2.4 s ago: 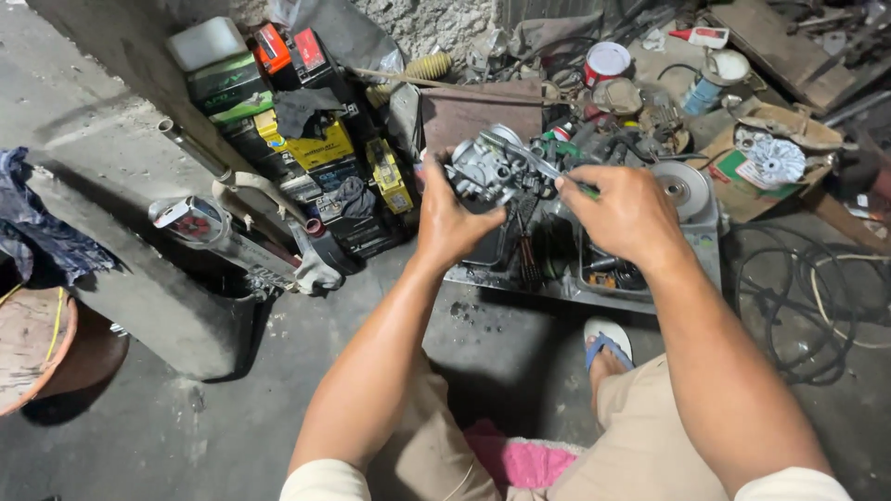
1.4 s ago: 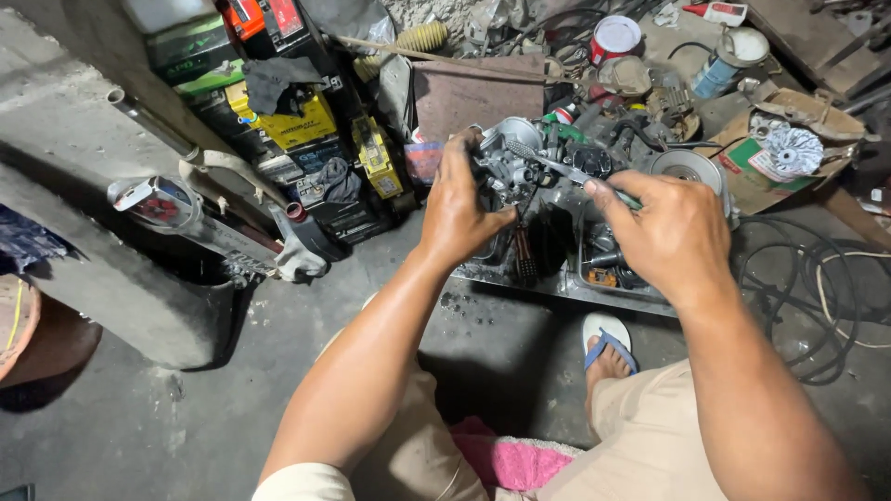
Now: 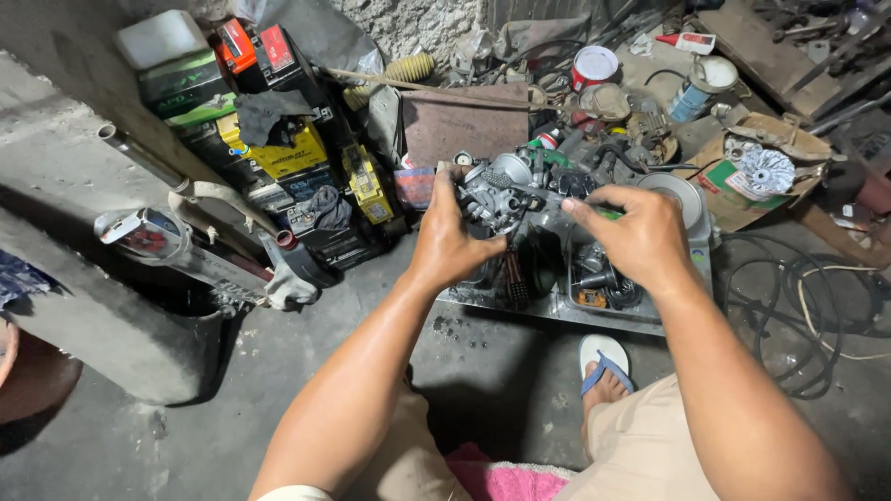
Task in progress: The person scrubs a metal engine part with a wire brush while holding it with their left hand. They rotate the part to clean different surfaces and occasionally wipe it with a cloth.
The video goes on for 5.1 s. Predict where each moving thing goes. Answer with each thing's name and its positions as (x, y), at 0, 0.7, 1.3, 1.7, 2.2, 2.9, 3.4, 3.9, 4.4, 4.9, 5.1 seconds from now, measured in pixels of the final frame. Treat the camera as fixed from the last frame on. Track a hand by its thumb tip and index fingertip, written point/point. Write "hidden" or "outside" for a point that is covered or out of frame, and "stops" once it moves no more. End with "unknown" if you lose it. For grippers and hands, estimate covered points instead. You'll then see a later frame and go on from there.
silver metal carburetor: (490, 196) (495, 198) (491, 191) (496, 196) (567, 207) (593, 208) (576, 201) (555, 196) (549, 188) (529, 191) (497, 189)
small green-handled wire brush: (560, 200) (561, 197) (548, 195) (545, 195) (605, 206) (638, 219) (630, 207) (622, 207) (620, 205) (601, 208) (575, 204)
left hand: (502, 235)/(466, 171) (505, 240)/(467, 174) (500, 230)/(456, 165) (515, 236)/(468, 172) (588, 249)/(538, 183) (619, 244)/(560, 187) (606, 234)/(545, 183) (591, 222)/(525, 180) (585, 217)/(516, 179) (564, 216)/(494, 184) (538, 207)/(468, 184)
right hand: (575, 208)/(587, 209) (592, 207)/(606, 211) (573, 209)/(574, 219) (567, 216)/(564, 208) (626, 226)/(626, 221) (652, 233)/(649, 233) (648, 234)/(646, 228) (640, 233)/(636, 229) (636, 229)/(634, 226) (623, 231)/(616, 228) (595, 228)/(590, 223)

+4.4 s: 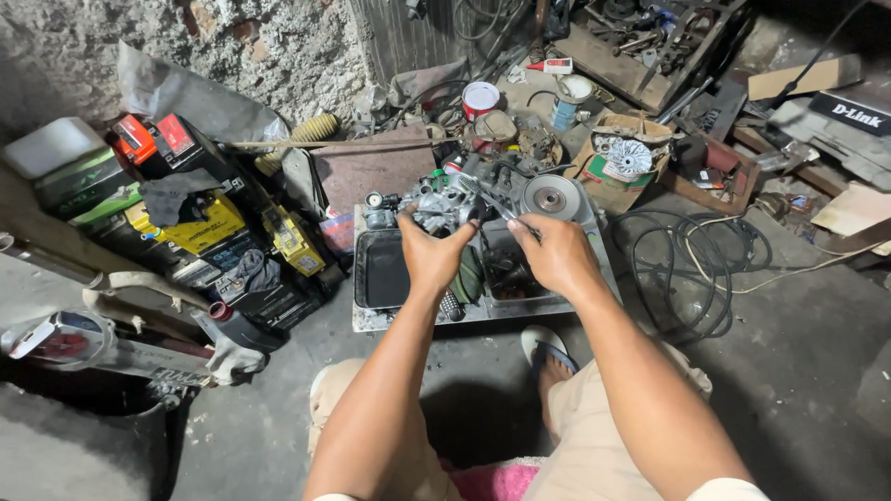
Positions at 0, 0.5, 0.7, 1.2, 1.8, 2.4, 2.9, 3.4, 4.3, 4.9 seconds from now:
silver metal carburetor: (440, 206) (422, 212) (397, 216) (359, 223) (338, 218) (349, 221) (347, 223) (339, 222) (358, 225) (355, 227)
small green-handled wire brush: (500, 207) (486, 213) (465, 215) (417, 222) (403, 223) (404, 212) (407, 220) (403, 222) (411, 222) (414, 221)
left hand: (473, 224)/(413, 205) (454, 226)/(394, 213) (432, 223)/(374, 218) (356, 219)/(343, 226) (347, 220)/(319, 229) (357, 221)/(331, 229) (344, 222)/(329, 233) (322, 214)/(331, 227) (359, 223)/(345, 236) (370, 231)/(332, 236)
right hand: (516, 224)/(518, 222) (507, 228)/(504, 227) (485, 231)/(483, 228) (432, 235)/(432, 233) (415, 232)/(416, 235) (419, 222)/(422, 222) (422, 232)/(424, 231) (426, 237)/(428, 235) stops

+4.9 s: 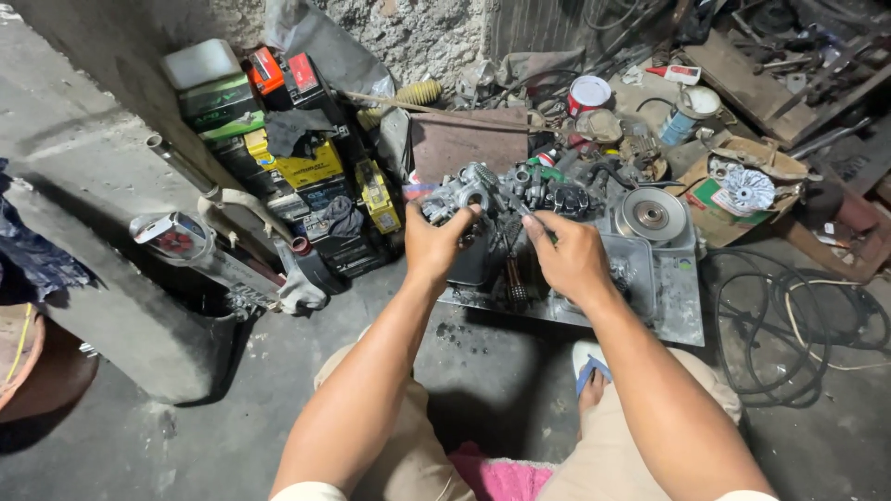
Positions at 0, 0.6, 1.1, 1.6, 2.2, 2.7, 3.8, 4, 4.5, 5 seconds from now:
left hand: (474, 204)/(431, 201) (488, 215)/(428, 190) (495, 235)/(442, 187) (484, 235)/(438, 178) (471, 225)/(419, 170) (473, 232)/(436, 170) (466, 245)/(492, 210) (454, 241)/(475, 219) (438, 237)/(457, 206) (462, 238)/(430, 182)
right hand: (531, 223)/(529, 222) (532, 220)/(532, 220) (535, 221)/(534, 221) (539, 221)/(536, 221) (537, 222)/(536, 221) (540, 223)/(535, 222) (550, 227)/(551, 227) (544, 234)/(550, 232) (536, 232)/(537, 228) (541, 227)/(540, 222)

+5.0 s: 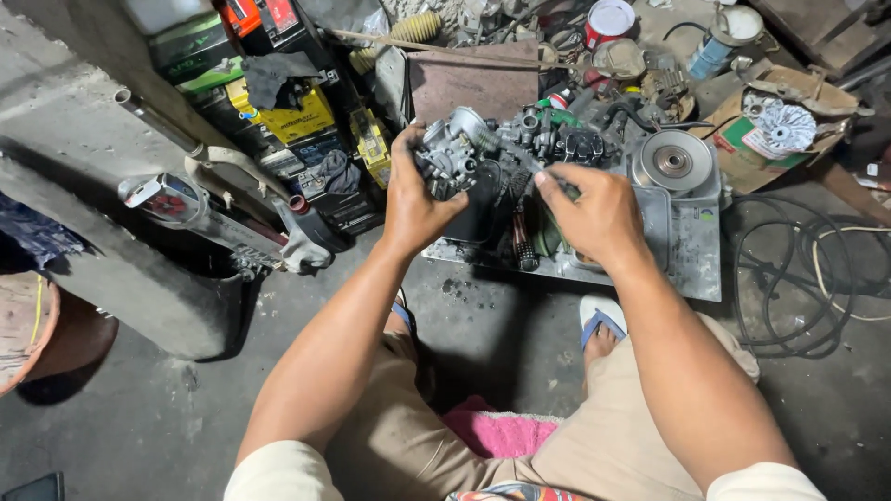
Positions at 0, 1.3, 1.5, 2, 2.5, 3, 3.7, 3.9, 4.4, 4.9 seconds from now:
silver metal carburetor: (452, 150) (490, 149) (490, 155) (499, 176) (507, 179) (504, 170) (466, 167) (452, 154) (453, 144) (446, 138)
small green-handled wire brush: (526, 160) (542, 147) (559, 123) (525, 131) (525, 128) (537, 123) (534, 123) (542, 149) (525, 165) (512, 169)
left hand: (460, 193)/(422, 131) (476, 204)/(481, 142) (481, 212)/(475, 139) (488, 224)/(490, 169) (499, 225)/(501, 180) (510, 223)/(447, 122) (472, 161)/(476, 181) (454, 150)/(457, 152) (439, 140)/(458, 141) (439, 140)/(431, 144)
right hand: (545, 179)/(545, 173) (565, 170)/(553, 183) (551, 162)/(562, 157) (529, 165)/(525, 165) (537, 159)/(530, 151) (540, 173)/(545, 156) (545, 156)/(549, 144) (554, 172)/(561, 159) (540, 184)/(539, 179) (523, 182)/(519, 169)

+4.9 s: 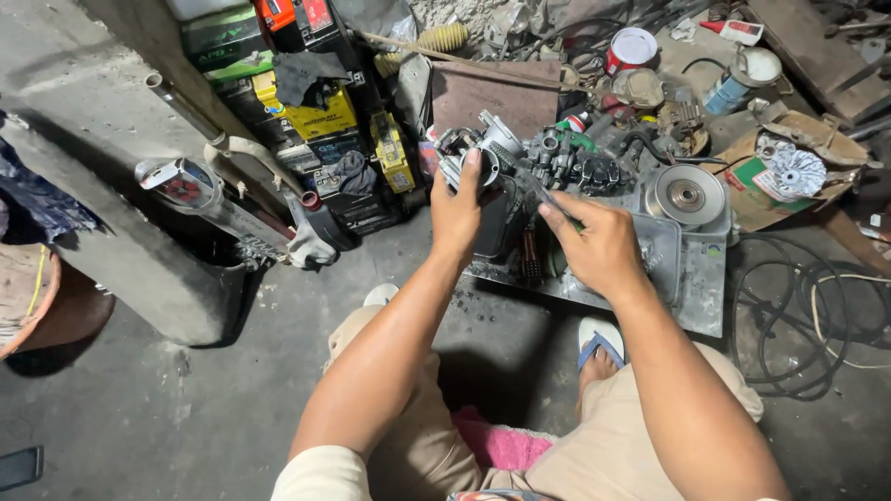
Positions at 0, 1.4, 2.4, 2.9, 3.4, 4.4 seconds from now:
silver metal carburetor: (473, 153) (481, 166) (450, 159) (455, 163) (451, 160) (462, 162)
small green-handled wire brush: (537, 191) (545, 187) (542, 183) (516, 243) (538, 180) (542, 194)
left hand: (468, 155)/(457, 156) (504, 191)/(454, 136) (446, 148)/(429, 162) (440, 148)/(446, 166) (427, 145)/(447, 165) (415, 141)/(446, 153)
right hand: (547, 205)/(544, 191) (560, 213)/(562, 197) (550, 217)/(553, 206) (524, 254)/(527, 250) (555, 212)/(554, 203) (556, 205)/(548, 209)

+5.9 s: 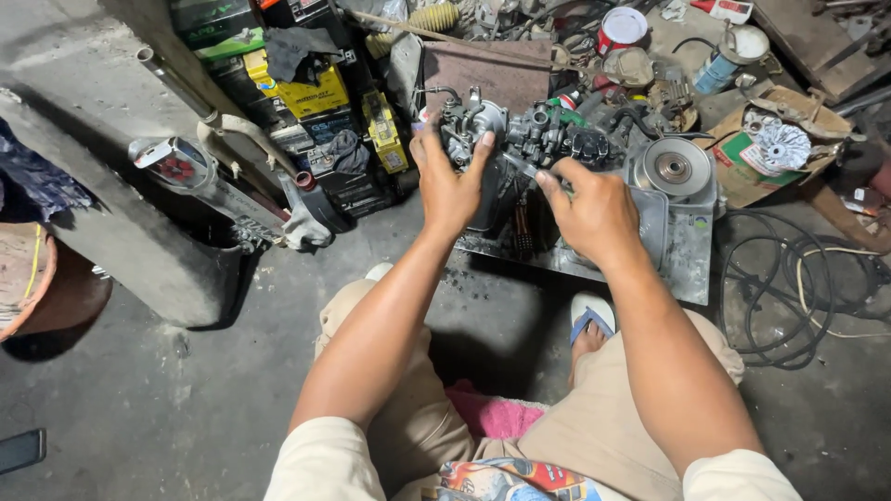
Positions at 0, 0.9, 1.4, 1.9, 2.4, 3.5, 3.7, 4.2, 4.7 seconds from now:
silver metal carburetor: (465, 127) (466, 126) (461, 124) (462, 126) (462, 127) (475, 142) (478, 144) (467, 140) (463, 140)
small green-handled wire brush: (523, 166) (523, 164) (522, 180) (524, 167) (516, 166) (539, 180) (536, 179) (532, 177) (517, 169)
left hand: (494, 137)/(440, 110) (495, 141)/(438, 109) (487, 141)/(427, 110) (478, 126)/(426, 109) (447, 117)/(428, 128) (497, 144)/(459, 132) (506, 151)/(464, 135) (490, 135)/(455, 132) (486, 138)/(450, 125)
right hand: (546, 182)/(550, 182) (547, 178)/(557, 188) (528, 202)/(544, 192) (546, 179)/(552, 184) (548, 180)/(550, 192) (554, 185)/(574, 178) (541, 190)/(563, 179) (543, 187)/(565, 177) (531, 177)/(553, 167)

